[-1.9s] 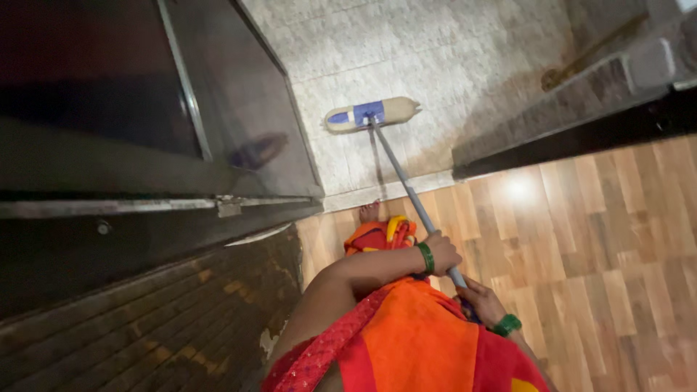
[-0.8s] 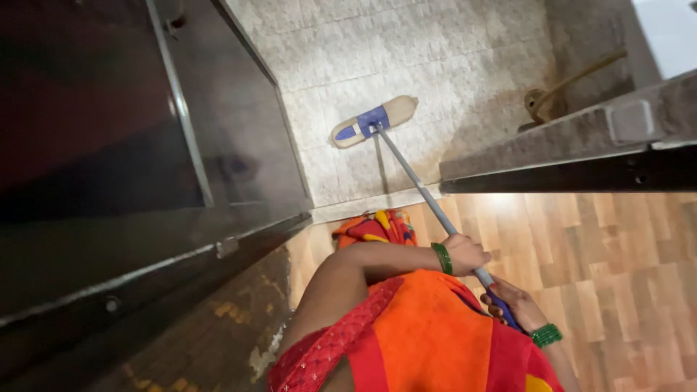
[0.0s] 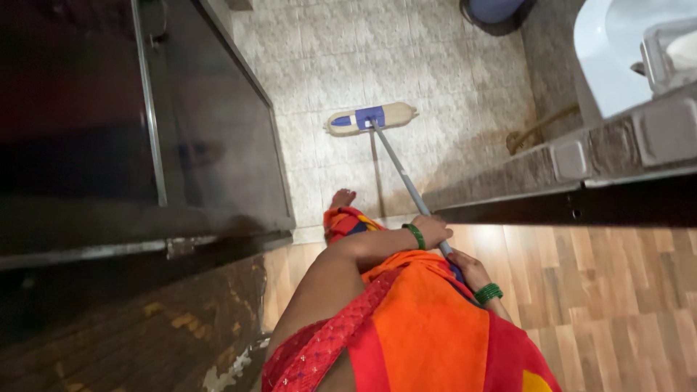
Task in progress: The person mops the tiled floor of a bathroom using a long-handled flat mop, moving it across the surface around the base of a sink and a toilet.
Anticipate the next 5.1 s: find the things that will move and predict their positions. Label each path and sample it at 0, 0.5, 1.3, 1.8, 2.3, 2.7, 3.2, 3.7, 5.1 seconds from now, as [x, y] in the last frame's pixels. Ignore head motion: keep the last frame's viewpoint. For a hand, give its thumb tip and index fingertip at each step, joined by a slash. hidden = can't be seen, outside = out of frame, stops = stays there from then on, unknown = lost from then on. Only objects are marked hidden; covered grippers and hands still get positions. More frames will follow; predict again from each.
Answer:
long-handled flat mop with beige and blue head: [372, 123] [363, 15] [372, 25] [381, 83] [388, 20] outside [367, 64] [362, 56] [364, 95]
left hand: [440, 243]/[442, 238] [400, 139]/[404, 137] [398, 164]/[405, 163] [420, 228]/[424, 221] [404, 151]/[409, 148] [381, 106]/[389, 106] [412, 213]/[411, 203] [416, 190]/[414, 185] [429, 240]/[427, 226]
right hand: [453, 253]/[444, 250] [408, 148]/[404, 150] [408, 176]/[405, 179] [429, 245]/[424, 239] [405, 159]/[403, 157] [375, 118]/[375, 116] [419, 219]/[415, 211] [420, 211]/[427, 191] [431, 250]/[434, 233]

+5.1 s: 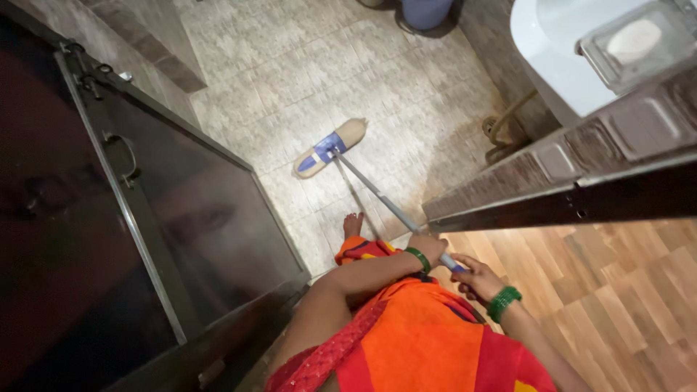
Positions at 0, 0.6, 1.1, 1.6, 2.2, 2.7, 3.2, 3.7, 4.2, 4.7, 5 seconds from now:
long-handled flat mop with beige and blue head: [335, 154] [329, 126] [293, 50] [307, 97] [365, 146] [346, 97] [330, 44] [355, 138] [361, 177] [318, 105] [305, 80]
left hand: [448, 264]/[441, 250] [412, 237]/[412, 231] [348, 156]/[353, 153] [391, 206]/[394, 203] [447, 283]/[451, 270] [401, 216]/[404, 212] [363, 152]/[367, 152] [435, 262]/[435, 258] [451, 302]/[449, 289] [388, 218]/[391, 208] [361, 186]/[363, 183]
right hand: [455, 278]/[451, 258] [422, 254]/[420, 235] [349, 175]/[354, 159] [398, 226]/[400, 211] [464, 299]/[462, 284] [405, 235]/[410, 220] [361, 171]/[369, 157] [441, 278]/[440, 261] [465, 315]/[461, 296] [383, 220]/[383, 212] [355, 197]/[353, 191]

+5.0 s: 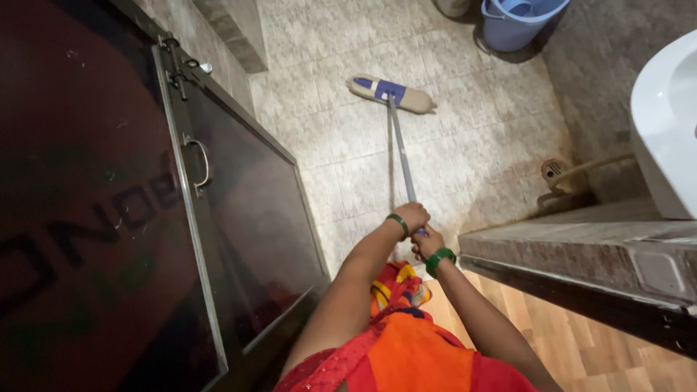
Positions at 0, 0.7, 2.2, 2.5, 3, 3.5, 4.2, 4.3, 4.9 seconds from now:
long-handled flat mop with beige and blue head: [391, 99] [385, 214] [341, 170] [371, 212] [435, 251] [435, 186] [447, 221] [446, 239] [427, 251]
left hand: [421, 224]/[424, 221] [493, 361]/[496, 351] [423, 283]/[424, 281] [471, 344]/[472, 336] outside [476, 319]/[476, 316] [496, 373]/[497, 373] outside outside
right hand: [413, 236]/[412, 228] [508, 380]/[501, 352] [431, 314]/[430, 289] [488, 375]/[483, 346] outside [480, 348]/[483, 323] outside/[503, 383] outside outside

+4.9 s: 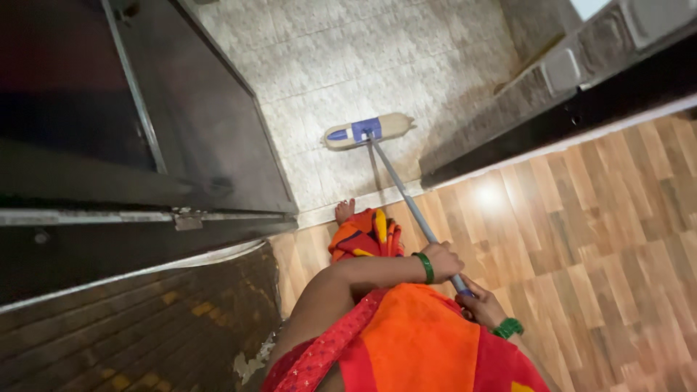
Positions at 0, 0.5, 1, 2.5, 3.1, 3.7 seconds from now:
long-handled flat mop with beige and blue head: [371, 137] [349, 63] [337, 83] [308, 34] [332, 111] [337, 141]
left hand: [451, 275]/[450, 273] [407, 193]/[408, 193] [400, 215]/[401, 214] [363, 151]/[368, 148] [418, 242]/[419, 240] [436, 279]/[437, 271]
right hand: [461, 298]/[460, 275] [407, 216]/[410, 196] [403, 241]/[404, 218] [364, 166]/[366, 152] [428, 265]/[425, 244] [449, 292]/[446, 274]

